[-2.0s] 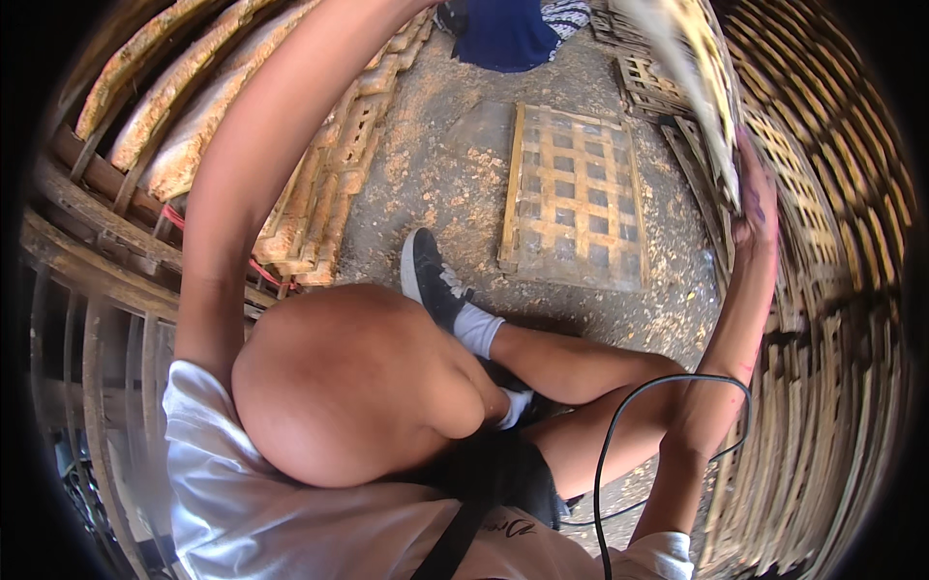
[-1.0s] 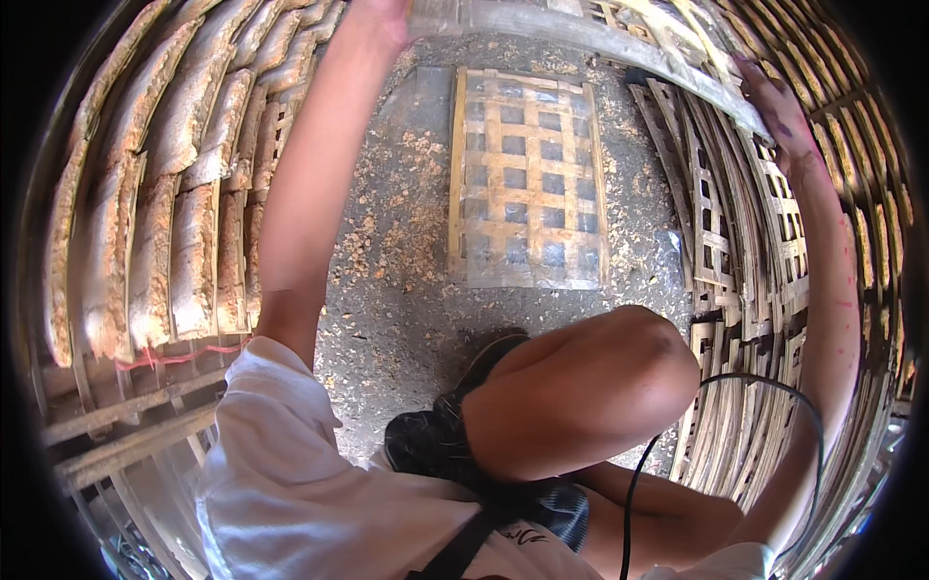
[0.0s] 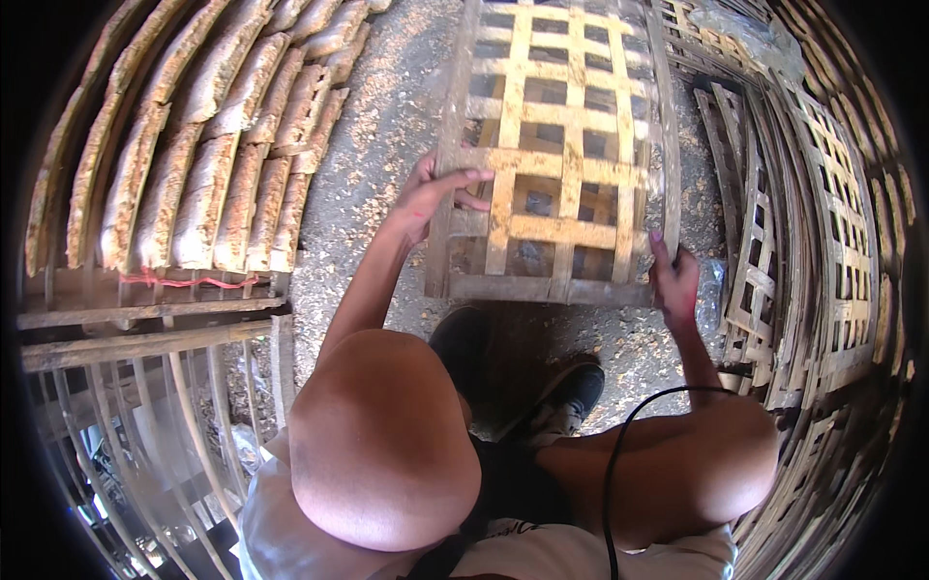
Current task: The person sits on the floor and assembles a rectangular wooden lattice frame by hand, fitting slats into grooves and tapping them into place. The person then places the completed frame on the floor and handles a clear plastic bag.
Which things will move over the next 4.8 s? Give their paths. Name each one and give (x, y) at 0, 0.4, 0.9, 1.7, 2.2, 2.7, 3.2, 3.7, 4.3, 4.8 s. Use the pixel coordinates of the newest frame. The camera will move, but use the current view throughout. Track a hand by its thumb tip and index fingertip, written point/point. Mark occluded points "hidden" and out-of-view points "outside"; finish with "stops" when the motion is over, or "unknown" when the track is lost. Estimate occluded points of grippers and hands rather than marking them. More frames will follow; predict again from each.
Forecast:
woven bamboo lattice frame: (559, 145) (571, 193) (565, 191) (643, 197) (639, 193) (624, 184) (540, 188) (550, 191) (563, 194) (557, 186)
left hand: (473, 176)/(471, 152) (504, 232)/(504, 213) (505, 238)/(491, 215) (484, 240)/(474, 232) (493, 230)/(487, 228) (485, 225)/(476, 216) (495, 211)/(500, 212) (487, 204)/(484, 213) (485, 222)/(484, 228) (486, 201)/(476, 196)
right hand: (651, 235)/(647, 252) (641, 302)/(642, 325) (649, 314)/(646, 324) (694, 309)/(688, 345) (692, 308)/(685, 344) (683, 292)/(676, 329) (672, 287)/(662, 325) (656, 278)/(641, 311) (653, 314)/(654, 307) (649, 292)/(650, 296)

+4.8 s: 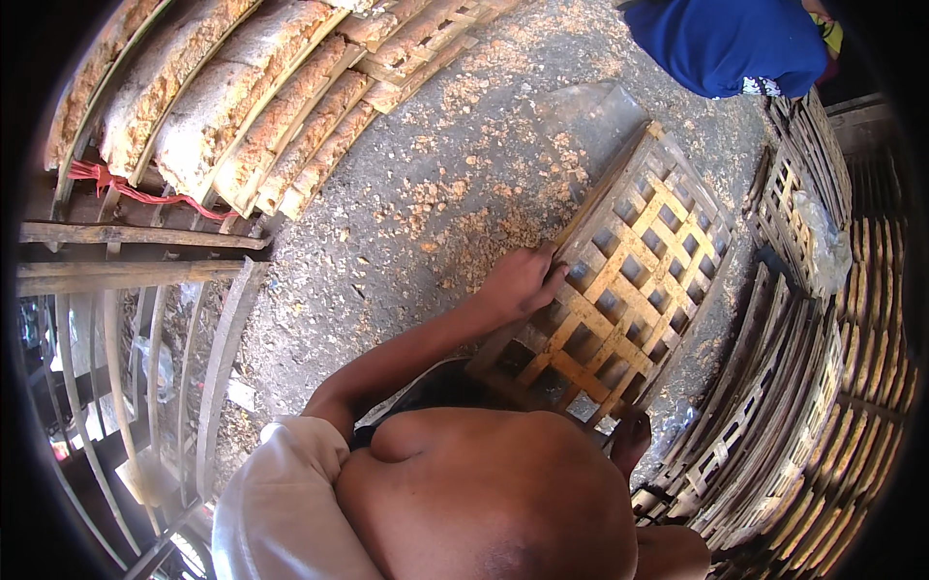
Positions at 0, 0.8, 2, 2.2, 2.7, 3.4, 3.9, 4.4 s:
left hand: (563, 274)/(552, 257) (532, 303)/(526, 270) (318, 391)/(348, 423) (340, 419)/(357, 434) (420, 288)/(427, 319) (531, 131)/(520, 128) (565, 176)/(551, 173) (578, 236)/(572, 215)
right hand: (632, 411)/(628, 412) (618, 416)/(622, 414) (609, 420)/(609, 414) (605, 423)/(602, 417) (610, 424)/(612, 416) (590, 439)/(580, 441) (583, 441)/(573, 437) (592, 435)/(580, 434)

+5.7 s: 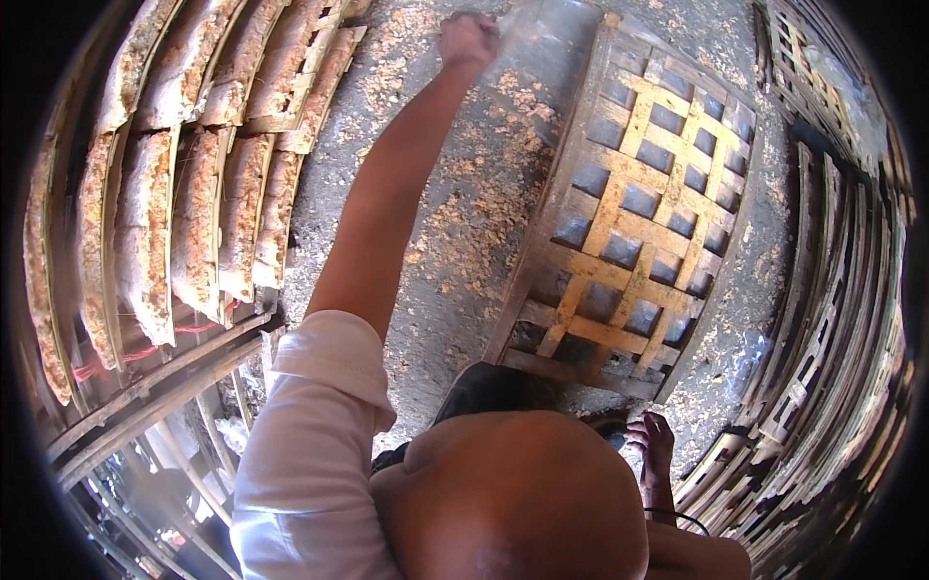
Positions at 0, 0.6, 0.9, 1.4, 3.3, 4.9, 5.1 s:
woven bamboo lattice frame: (639, 210) (639, 210) (639, 210) (632, 210) (640, 219) stops
clear plastic bag: (544, 41) (530, 43) (526, 46) (525, 49) (345, 29) (411, 94) (411, 94)
left hand: (493, 33)/(490, 26) outside (470, 13)/(468, 10) (488, 3)/(485, 2) unknown
right hand: (648, 417)/(643, 414) (667, 386)/(671, 378) (689, 355)/(685, 345) (682, 352)/(673, 331) (688, 340)/(673, 351) (685, 343)/(681, 350) (686, 341)/(686, 347)

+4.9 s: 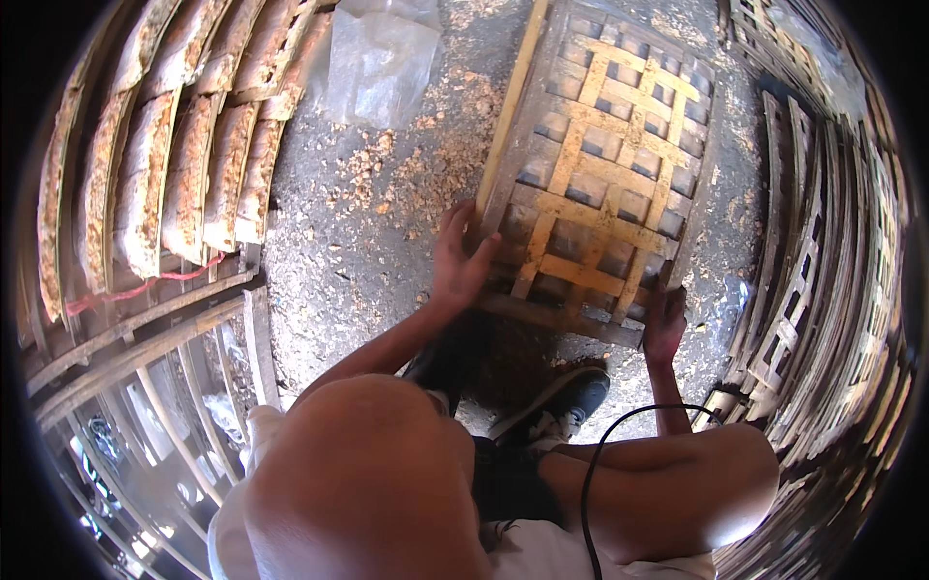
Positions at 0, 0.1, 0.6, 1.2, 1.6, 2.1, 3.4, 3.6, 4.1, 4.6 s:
woven bamboo lattice frame: (607, 167) (606, 162) (607, 159) (603, 186) (599, 183) (600, 184) (615, 148) (615, 151) (715, 197) (669, 167)
left hand: (494, 238)/(473, 205) (495, 235)/(476, 203) (495, 232)/(482, 195) (496, 231)/(485, 194) (512, 255)/(492, 196) (500, 262)/(494, 206) (499, 230)/(499, 179) (501, 237)/(506, 187) (522, 150)/(502, 115) (525, 139)/(512, 108)
right hand: (662, 288)/(660, 298) (663, 285)/(664, 294) (669, 277)/(666, 287) (670, 270)/(668, 273) (662, 271)/(669, 282) (656, 288)/(670, 284) (679, 267)/(686, 267) (679, 264)/(679, 277) (725, 295)/(704, 294) (706, 284)/(696, 310)

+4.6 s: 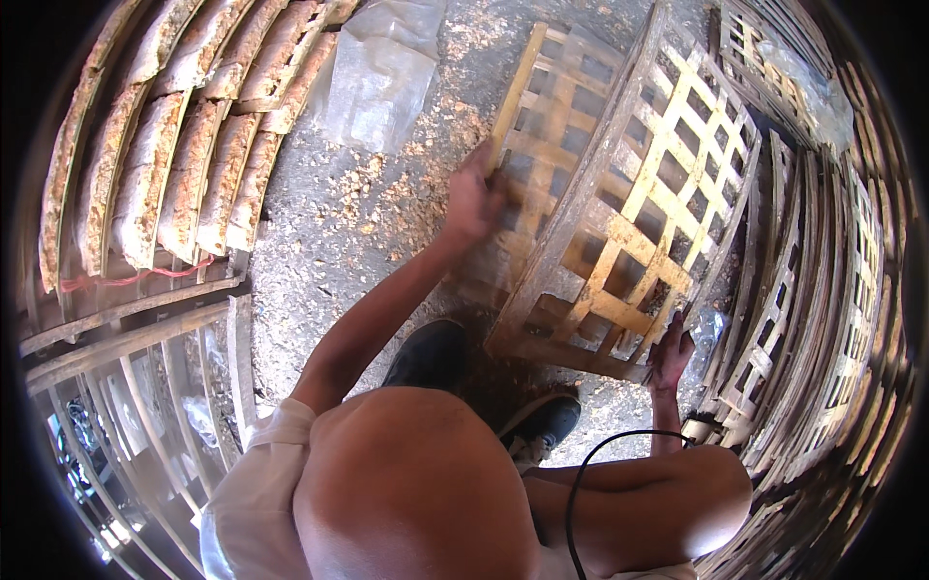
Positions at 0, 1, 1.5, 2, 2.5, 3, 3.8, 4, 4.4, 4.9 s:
woven bamboo lattice frame: (646, 203) (634, 214) (625, 213) (621, 205) (631, 214) (627, 228) (589, 201) (592, 185) (594, 178) (595, 176)
left hand: (505, 174)/(495, 143) (532, 160)/(519, 133) (524, 138)/(524, 130) (522, 188)/(514, 154) (522, 226)/(529, 185) (510, 288)/(526, 266) (492, 304)/(510, 283) (462, 271)/(472, 249) (449, 220)/(461, 234) (483, 244)/(471, 229)
right hand: (680, 316)/(669, 342) (672, 324)/(661, 350) (669, 327)/(657, 350) (675, 315)/(661, 348) (682, 318)/(668, 346) (684, 323)/(670, 352) (650, 309)/(636, 333) (654, 294)/(642, 317) (651, 273)/(638, 300) (651, 280)/(661, 285)

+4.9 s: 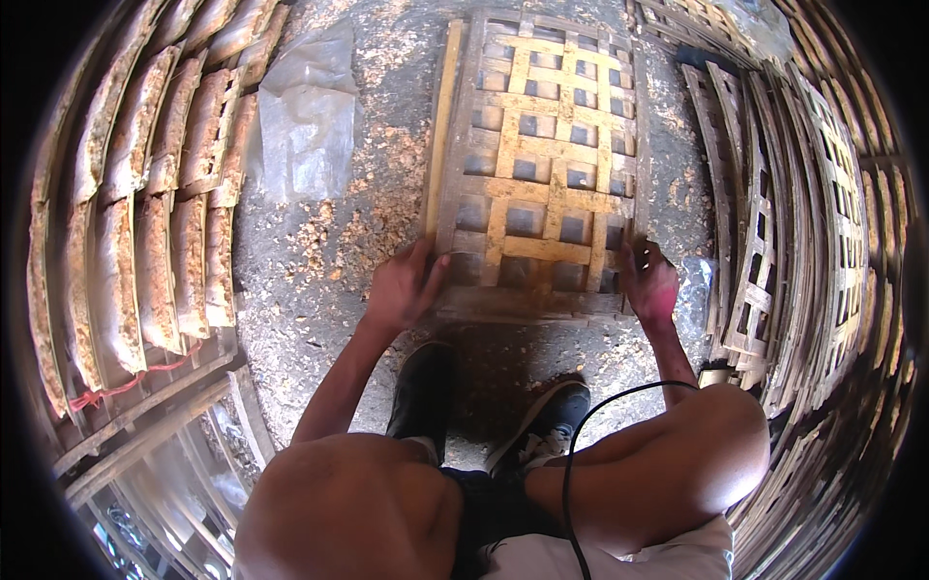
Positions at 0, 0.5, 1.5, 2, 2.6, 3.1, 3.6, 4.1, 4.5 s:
woven bamboo lattice frame: (544, 159) (550, 155) (543, 180) stops
clear plastic bag: (308, 119) (308, 119) (308, 119) (316, 104) (324, 188) (654, 170) (692, 172) (534, 264) (559, 285)
left hand: (448, 260)/(433, 248) (454, 272)/(436, 248) (352, 205)/(311, 163) (274, 102)/(273, 97) (756, 53)/(736, 37) (641, 126)/(619, 112) outside (515, 234)/(556, 239) (455, 294)/(575, 315)
right hand: (627, 247)/(639, 249) (641, 251)/(645, 249) (650, 274)/(679, 251) (700, 298)/(725, 264) unknown

